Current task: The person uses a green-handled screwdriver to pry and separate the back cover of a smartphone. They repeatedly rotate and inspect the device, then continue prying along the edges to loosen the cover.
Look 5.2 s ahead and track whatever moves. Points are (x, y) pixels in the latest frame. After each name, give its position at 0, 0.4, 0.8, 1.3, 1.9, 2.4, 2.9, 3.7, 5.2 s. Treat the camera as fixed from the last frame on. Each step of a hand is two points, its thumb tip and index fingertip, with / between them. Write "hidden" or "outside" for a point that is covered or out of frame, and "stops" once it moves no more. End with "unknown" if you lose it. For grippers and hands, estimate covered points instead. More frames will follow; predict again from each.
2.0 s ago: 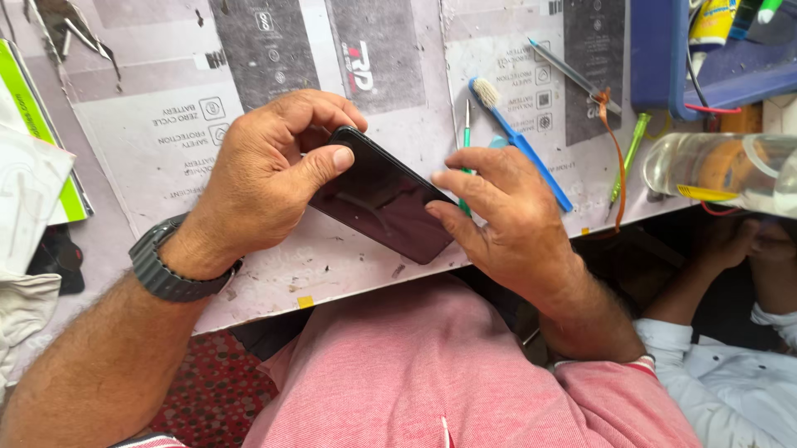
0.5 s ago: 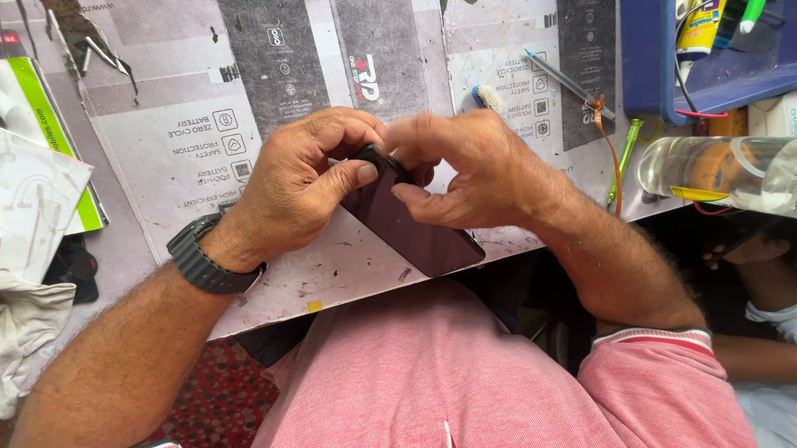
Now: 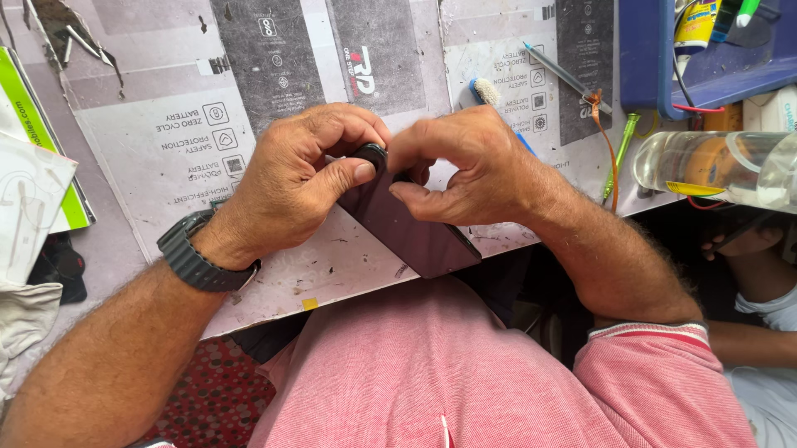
black smartphone with teal back: (406, 214) (406, 215) (405, 215) (409, 210) (374, 199) (374, 199) (374, 199) (375, 228) (373, 196)
left hand: (367, 171)/(382, 154) (367, 167)/(379, 154) (368, 167)/(381, 151) (358, 154)/(370, 141) (363, 279)/(361, 263) (284, 343)/(284, 327) (277, 312)/(273, 308) (293, 318)/(290, 305) (399, 223)/(313, 37)
right hand: (397, 186)/(392, 159) (398, 187)/(403, 173) (400, 184)/(381, 152) (488, 249)/(502, 228) (467, 294)/(474, 288) (471, 302)/(471, 292) (494, 354)/(502, 355) (407, 244)/(424, 206) (377, 271)/(390, 132)

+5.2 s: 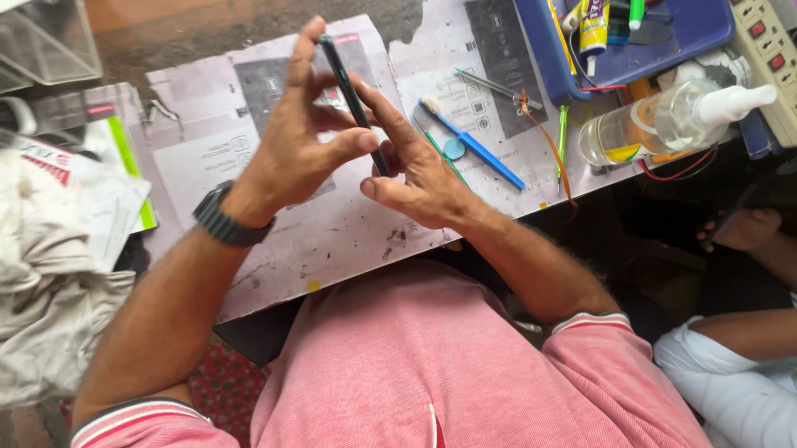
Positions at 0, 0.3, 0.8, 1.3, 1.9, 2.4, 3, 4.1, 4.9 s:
black smartphone with teal back: (354, 105) (350, 122) (356, 134) (357, 134) (347, 142) (349, 147) (338, 148) (345, 154) (348, 148)
left hand: (377, 143)/(310, 22) (337, 134)/(322, 93) (353, 139)/(334, 128) (333, 134)/(331, 137) (350, 143)/(319, 126) (345, 155)/(301, 118) (342, 160)/(294, 123) (353, 159)/(298, 128) (357, 162)/(299, 123)
right hand: (367, 187)/(365, 84) (373, 190)/(348, 105) (381, 198)/(342, 122) (380, 197)/(344, 123) (386, 200)/(339, 133) (389, 211)/(339, 140) (389, 211)/(339, 139) (392, 215)/(340, 135) (402, 213)/(343, 142)

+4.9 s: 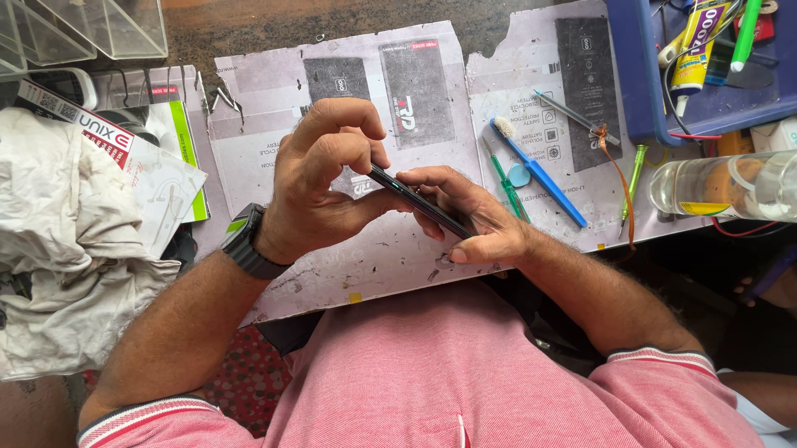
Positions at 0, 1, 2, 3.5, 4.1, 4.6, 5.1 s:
black smartphone with teal back: (416, 200) (417, 188) (424, 201) (409, 189) (404, 197) (401, 208) (397, 196)
left hand: (418, 206)/(366, 165) (414, 191)/(368, 149) (416, 201)/(390, 144) (419, 214)/(408, 224) (425, 229)/(417, 235) (425, 235)/(412, 233) (424, 235)/(418, 224)
right hand: (457, 260)/(401, 175) (456, 230)/(399, 157) (416, 211)/(387, 137) (425, 230)/(399, 123) (426, 242)/(401, 125) (607, 133)/(640, 129) (526, 197)/(545, 188)

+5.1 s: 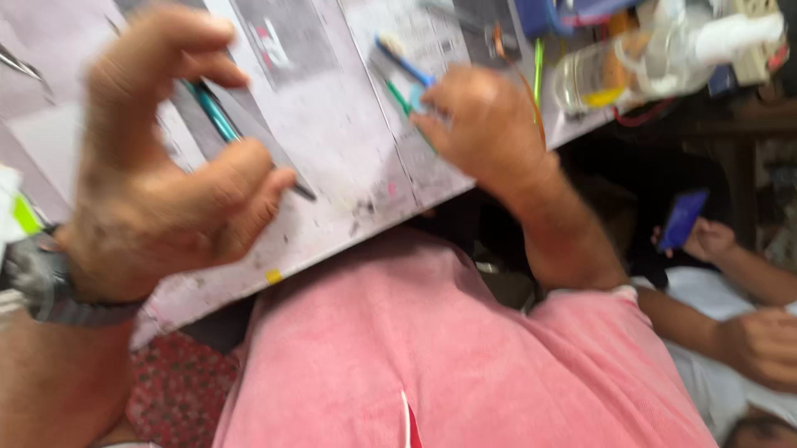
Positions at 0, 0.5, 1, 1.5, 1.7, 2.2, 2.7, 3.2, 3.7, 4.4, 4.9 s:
black smartphone with teal back: (230, 134) (244, 154) (256, 162) (272, 143) (276, 145) (289, 146) (297, 146) (293, 145) (284, 131) (262, 118) (279, 94)
green-handled screwdriver: (403, 105) (359, 118) (386, 76) (394, 109) stops
left hand: (285, 177)/(264, 164) (278, 182)/(276, 173) (294, 187)/(281, 197) (277, 150)/(207, 95) (274, 136)/(203, 93) (256, 127)/(251, 94) (245, 81)/(255, 90) (217, 68)/(251, 50) (247, 94)/(250, 47) (230, 48)/(243, 54) (226, 39)/(231, 44)
right hand: (416, 121)/(434, 107) (369, 142)/(355, 103) (402, 92)/(392, 63) (298, 194)/(247, 73) (304, 186)/(247, 83) (304, 176)/(245, 80) (297, 167)/(269, 76) (298, 170)/(271, 76) (301, 158)/(274, 63) (286, 169)/(272, 61) (275, 125)/(295, 51)

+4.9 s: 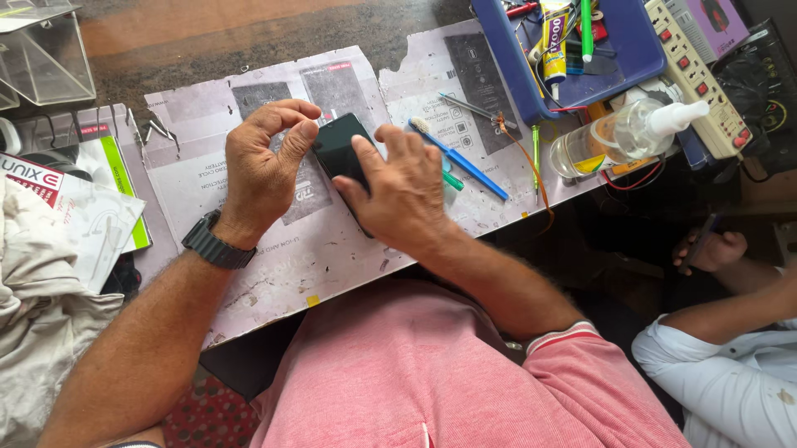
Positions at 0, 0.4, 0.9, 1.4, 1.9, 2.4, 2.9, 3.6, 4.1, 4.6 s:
black smartphone with teal back: (345, 159) (364, 179) (349, 157) (362, 186) (355, 177) (348, 176) (343, 181) (334, 176) (338, 178) (337, 186)
left hand: (314, 125)/(315, 128) (317, 136)/(313, 136) (317, 141)/(307, 138) (326, 171)/(319, 138) (317, 160)/(288, 136) (309, 161)/(284, 140) (319, 165)/(288, 147) (327, 178)/(287, 144) (347, 195)/(321, 163) (346, 200)/(325, 172)
right hand: (335, 184)/(356, 134) (405, 157)/(424, 145) (340, 216)/(361, 154) (371, 199)/(340, 161) (383, 189)/(326, 159) (375, 203)/(321, 152) (370, 210)/(321, 152) (369, 226)/(328, 151) (371, 237)/(342, 159) (373, 237)/(336, 163)

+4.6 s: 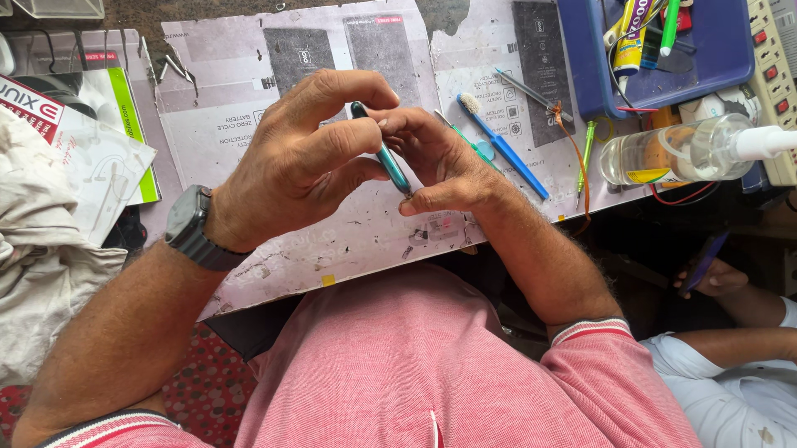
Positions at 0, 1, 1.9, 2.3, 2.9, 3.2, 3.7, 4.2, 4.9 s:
black smartphone with teal back: (386, 157) (385, 167) (382, 146) (386, 117) (374, 166) (375, 175) (385, 189) (388, 191) (380, 194)
left hand: (396, 176)/(382, 143) (379, 158)/(342, 122) (400, 200)/(380, 80) (407, 240)/(423, 229) (367, 157)/(329, 114) (372, 178)/(337, 138) (387, 197)/(355, 169) (395, 202)/(365, 168) (394, 215)/(349, 157)
right hand: (409, 215)/(382, 126) (419, 214)/(363, 133) (372, 197)/(409, 87) (411, 124)/(355, 100) (374, 201)/(345, 99) (379, 216)/(345, 117) (399, 232)/(347, 150) (408, 235)/(357, 155) (409, 249)/(358, 159)

